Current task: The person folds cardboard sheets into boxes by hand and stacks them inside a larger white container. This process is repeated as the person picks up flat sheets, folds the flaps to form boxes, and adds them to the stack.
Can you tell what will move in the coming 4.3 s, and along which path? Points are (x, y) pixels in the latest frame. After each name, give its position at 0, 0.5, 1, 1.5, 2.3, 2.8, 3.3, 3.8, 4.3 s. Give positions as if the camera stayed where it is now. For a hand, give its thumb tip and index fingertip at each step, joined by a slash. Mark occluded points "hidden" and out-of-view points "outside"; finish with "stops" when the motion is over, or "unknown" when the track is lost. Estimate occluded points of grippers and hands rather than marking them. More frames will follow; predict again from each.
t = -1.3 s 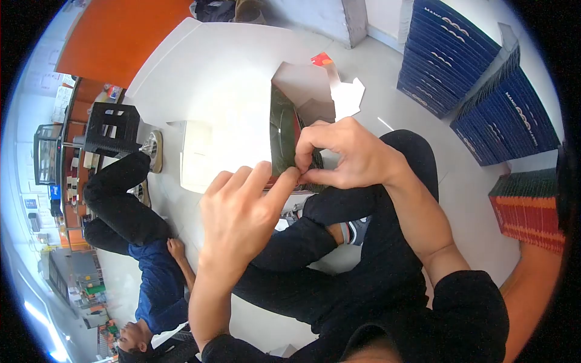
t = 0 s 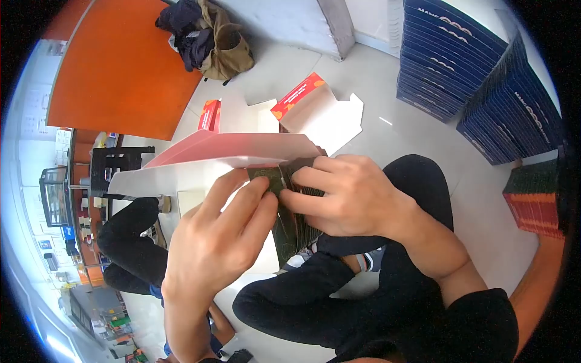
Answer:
stack of nested red and green cardboard boxes: (254, 204) (251, 206) (250, 206) (246, 207) (232, 221) (251, 217) (243, 213) (231, 259) (232, 279)
red and green cardboard box with white interior: (318, 113) (318, 113) (318, 113) (318, 113) (318, 113) (319, 121) (314, 29) (142, 273) (163, 254)
left hand: (255, 211)/(261, 197) (254, 209)/(257, 198) (245, 215)/(260, 199) (252, 205)/(266, 196) (180, 207)/(180, 220) (180, 237)/(191, 246) (185, 266)/(196, 231) (207, 263)/(193, 235) (208, 266)/(188, 244)
right hand: (309, 206)/(295, 198) (297, 210)/(289, 189) (288, 188)/(300, 185) (285, 187)/(295, 186) (267, 189)/(287, 191) (296, 100)/(306, 91) (293, 26)/(287, 1) (207, 287)/(166, 291) (209, 273)/(180, 275)

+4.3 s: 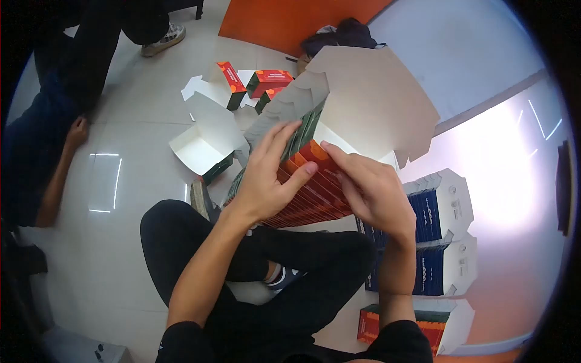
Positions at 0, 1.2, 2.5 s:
stack of nested red and green cardboard boxes: (295, 191) (373, 206) (359, 199)
red and green cardboard box with white interior: (356, 125) (369, 143) (349, 142)
left hand: (311, 162)/(297, 126) (378, 192)/(395, 189) (370, 172)/(375, 171)
right hand: (344, 173)/(327, 142) (370, 195)/(381, 180) (355, 205)/(359, 196)

